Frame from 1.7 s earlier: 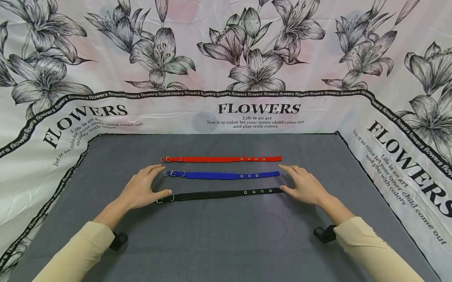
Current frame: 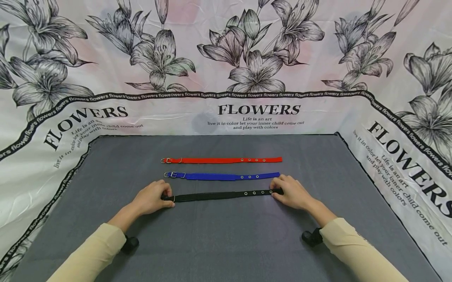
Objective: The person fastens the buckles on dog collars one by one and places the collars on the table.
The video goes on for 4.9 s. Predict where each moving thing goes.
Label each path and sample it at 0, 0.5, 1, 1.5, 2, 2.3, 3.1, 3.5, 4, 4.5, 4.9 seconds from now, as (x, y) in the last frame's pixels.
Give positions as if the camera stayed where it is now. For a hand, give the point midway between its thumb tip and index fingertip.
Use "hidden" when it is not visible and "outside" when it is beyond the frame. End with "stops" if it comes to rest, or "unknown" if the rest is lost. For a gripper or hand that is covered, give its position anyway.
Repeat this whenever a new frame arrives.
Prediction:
black dog collar: (219, 195) (219, 194) (219, 189) (218, 184) (218, 181) (218, 183) (218, 192) (218, 197) (220, 201) (222, 203) (223, 204)
left hand: (177, 200) (175, 198) (173, 194) (170, 186) (168, 177) (170, 174) (175, 166) (182, 163) (192, 158) (205, 161) (206, 159)
right hand: (275, 192) (274, 191) (275, 185) (277, 180) (277, 174) (276, 170) (268, 166) (260, 166) (252, 166) (239, 169) (233, 171)

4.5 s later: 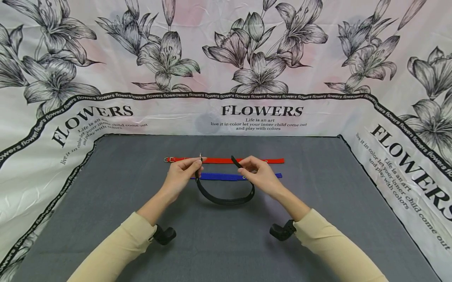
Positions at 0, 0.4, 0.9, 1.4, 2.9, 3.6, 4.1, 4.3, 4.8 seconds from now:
left hand: (208, 160) (209, 158) (214, 163) (217, 166) (219, 164) (217, 159) (219, 160) (219, 161) (220, 167)
right hand: (242, 169) (235, 171) (229, 173) (227, 172) (223, 168) (224, 164) (225, 168) (226, 165) (229, 161)

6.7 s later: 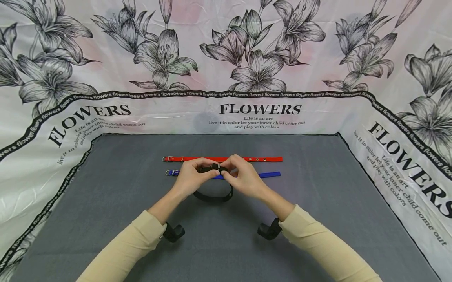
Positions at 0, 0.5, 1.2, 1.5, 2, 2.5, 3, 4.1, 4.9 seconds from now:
left hand: (222, 168) (219, 164) (210, 152) (210, 152) (213, 153) (217, 160) (221, 167) stops

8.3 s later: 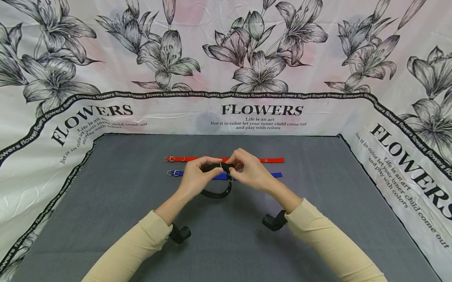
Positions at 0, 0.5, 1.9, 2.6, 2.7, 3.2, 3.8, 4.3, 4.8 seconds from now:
black dog collar: (215, 195) (216, 196) (215, 193) (216, 190) (217, 189) (215, 194) (209, 200) (198, 205) (186, 209)
left hand: (226, 165) (225, 165) (219, 161) (216, 159) (215, 160) (207, 168) (199, 175) (188, 179) (176, 184)
right hand: (233, 167) (231, 166) (230, 167) (235, 172) (235, 171) (233, 173) (227, 175) (216, 178) (204, 183)

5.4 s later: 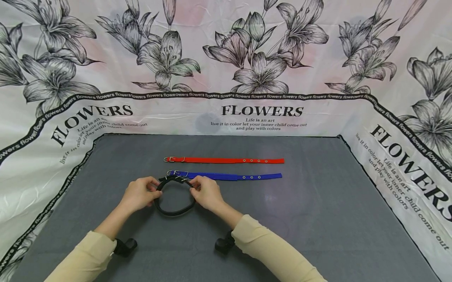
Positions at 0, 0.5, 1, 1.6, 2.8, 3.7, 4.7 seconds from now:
black dog collar: (175, 214) (168, 215) (165, 217) (165, 217) stops
left hand: (166, 188) (160, 190) (156, 192) (156, 191) (177, 165) (192, 162) (195, 172)
right hand: (194, 186) (188, 187) (184, 189) (186, 187) (221, 170) (252, 167) (267, 176)

